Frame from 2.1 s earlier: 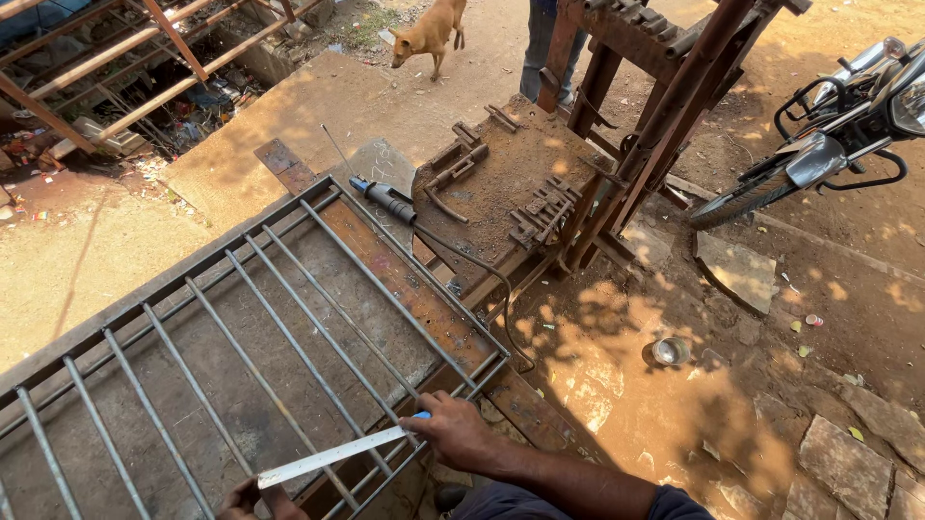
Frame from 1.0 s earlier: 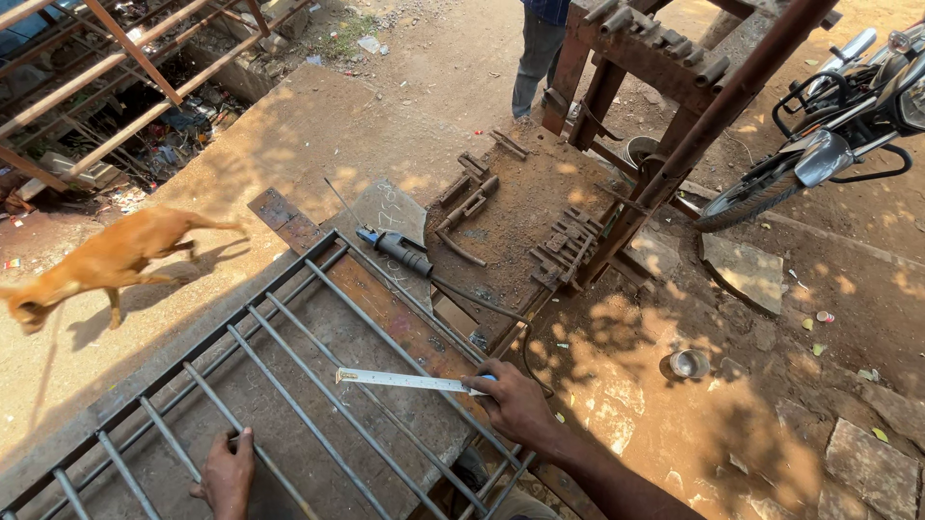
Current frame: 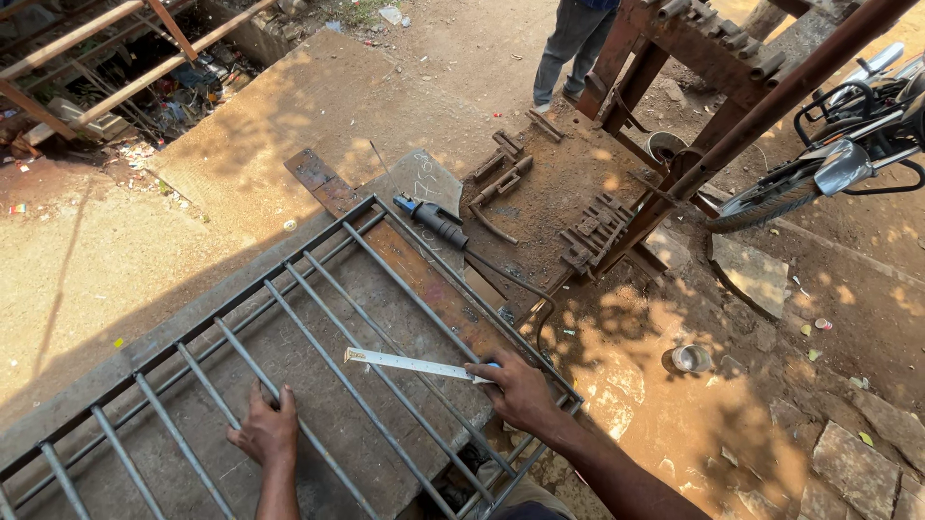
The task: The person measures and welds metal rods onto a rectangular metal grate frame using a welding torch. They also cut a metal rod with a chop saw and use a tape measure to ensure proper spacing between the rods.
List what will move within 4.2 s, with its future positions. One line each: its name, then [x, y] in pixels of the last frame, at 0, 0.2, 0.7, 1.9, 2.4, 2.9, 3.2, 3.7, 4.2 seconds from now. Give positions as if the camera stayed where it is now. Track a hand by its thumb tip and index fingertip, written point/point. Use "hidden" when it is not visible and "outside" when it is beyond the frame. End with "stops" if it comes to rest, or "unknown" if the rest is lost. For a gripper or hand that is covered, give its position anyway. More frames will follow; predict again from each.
white and blue tape measure: [488, 373] [493, 376] [509, 384] [378, 258] [327, 275] [328, 276] [327, 276] [336, 260] [354, 249]
left hand: [285, 387]/[253, 380] [285, 387]/[262, 392] [286, 386]/[277, 396] [277, 387]/[277, 395] [282, 387]/[270, 388] stops
right hand: [479, 387]/[469, 373] [481, 392]/[470, 378] [477, 408]/[465, 391] [352, 281]/[339, 280] [317, 291]/[301, 292] [316, 288]/[302, 290] [316, 289]/[302, 292] [316, 276]/[308, 279] [346, 260]/[328, 267]

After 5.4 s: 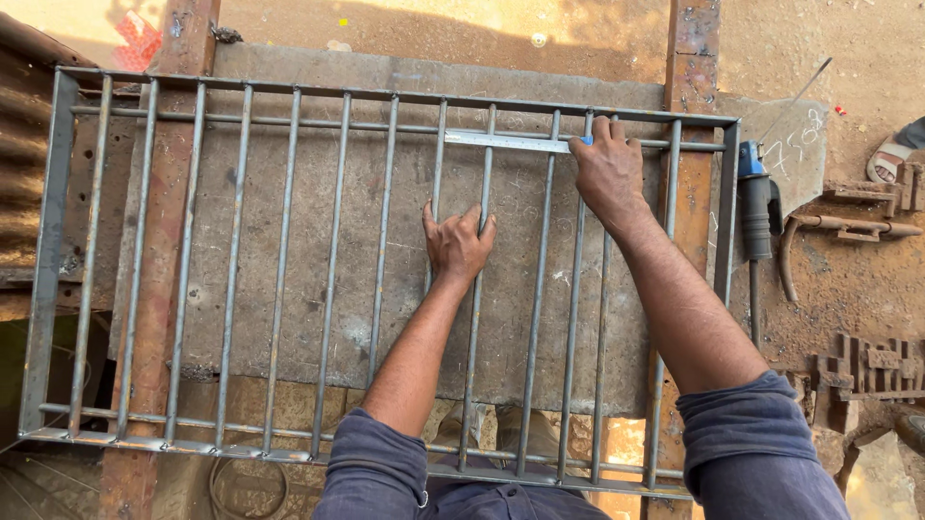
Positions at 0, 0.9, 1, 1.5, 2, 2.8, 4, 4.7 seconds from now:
white and blue tape measure: [584, 144] [652, 235] [649, 247] [639, 261] stops
blue and black welding electrode holder: [754, 201] [754, 201] [754, 201] [756, 185] [757, 182] [575, 178] [568, 183] [568, 183]
right hand: [588, 158]/[578, 149] [638, 237]/[643, 206] [639, 248]/[642, 214] [772, 192]/[781, 193] [755, 207]/[782, 188] [585, 208]/[579, 152] [576, 209]/[568, 157] [572, 207]/[567, 156]

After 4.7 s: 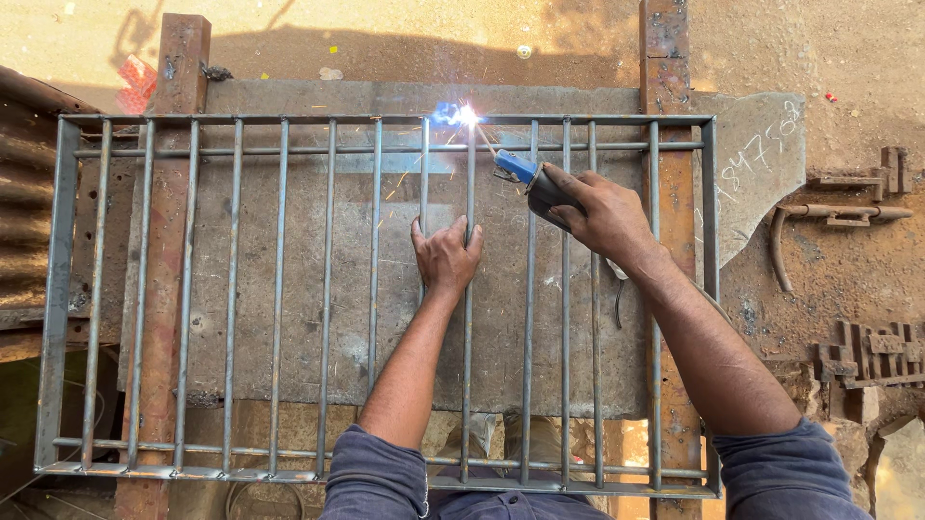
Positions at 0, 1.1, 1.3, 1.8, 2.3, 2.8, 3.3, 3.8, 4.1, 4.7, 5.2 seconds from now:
white and blue tape measure: [617, 270] [617, 270] [617, 270] [616, 261] [627, 266] [658, 250] [585, 366] [546, 453] [546, 452] [540, 447] [549, 448]
blue and black welding electrode holder: [546, 191] [776, 137] [760, 146] [757, 169] [752, 199] stops
round steel rod: [529, 300] [529, 300] [529, 300] [529, 300] [529, 300] [530, 272] [527, 285] stops
left hand: [477, 227]/[463, 219] [476, 230]/[462, 221] [477, 232]/[463, 223] [485, 231]/[464, 217] [522, 241]/[486, 205] [541, 256]/[525, 255] [539, 253]/[526, 255] [541, 262]/[525, 258] [540, 261]/[527, 259] [539, 260]/[527, 262] [540, 275]/[522, 251]
right hand: [555, 213]/[546, 164] [767, 187]/[794, 135] [753, 194]/[778, 151] [633, 279]/[632, 236] [649, 280]/[647, 247] [660, 232]/[665, 219] [558, 326]/[556, 330] [524, 411]/[525, 390] [525, 406]/[523, 396] [520, 402]/[518, 402] [532, 404]/[527, 393]

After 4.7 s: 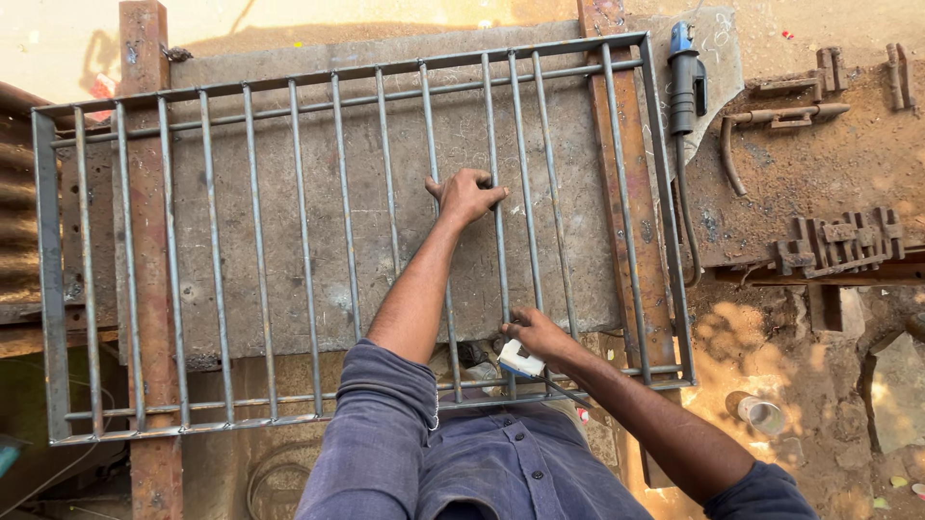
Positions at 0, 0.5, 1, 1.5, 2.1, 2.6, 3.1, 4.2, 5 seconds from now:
white and blue tape measure: [522, 360] [531, 359] [531, 257] [521, 256] [519, 256] [521, 250] [519, 255] [530, 255] [529, 256]
round steel rod: [499, 224] [499, 219] [500, 241] [499, 238] [495, 232] [497, 234] [493, 221] [485, 205] [482, 225]
left hand: [504, 192]/[493, 197] [505, 204]/[487, 185] [502, 323]/[523, 340] [496, 308]/[505, 343] [498, 312]/[506, 322] [494, 308]/[507, 328] [488, 311]/[505, 328] [476, 174]/[487, 188] [479, 181]/[489, 181]
right hand: [503, 328]/[501, 330] [513, 326]/[508, 320] [526, 261]/[539, 238] [516, 252]/[529, 235] [515, 252]/[531, 231] [518, 248]/[533, 226] [519, 252]/[533, 231] [535, 246]/[548, 226] [534, 248]/[542, 229]

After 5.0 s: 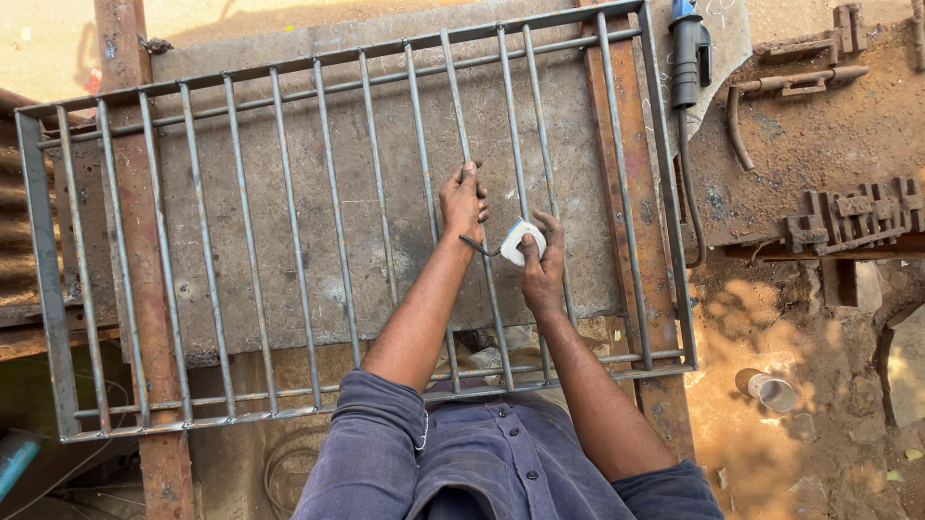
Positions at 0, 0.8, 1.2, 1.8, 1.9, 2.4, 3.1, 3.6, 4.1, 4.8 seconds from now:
white and blue tape measure: [523, 243] [521, 244] [520, 247] [518, 247] [521, 243] [521, 243] [523, 232] [484, 258] hidden hidden
round steel rod: [476, 211] [480, 211] [479, 208] [483, 230] [486, 229] [483, 237] [484, 243] [359, 335] outside outside
left hand: [470, 166]/[481, 165] [476, 165]/[488, 167] [474, 167]/[486, 169] [471, 164]/[479, 171] [473, 165]/[482, 172] [495, 292]/[500, 298] [474, 283]/[493, 302] [391, 488]/[404, 503] outside outside
right hand: [528, 235]/[536, 214] [529, 234]/[526, 222] [528, 237]/[525, 225] [526, 234]/[524, 222] [527, 234]/[524, 221] [529, 230]/[526, 219] [533, 230]/[529, 215] [501, 251]/[492, 244] [335, 466]/[320, 430] outside

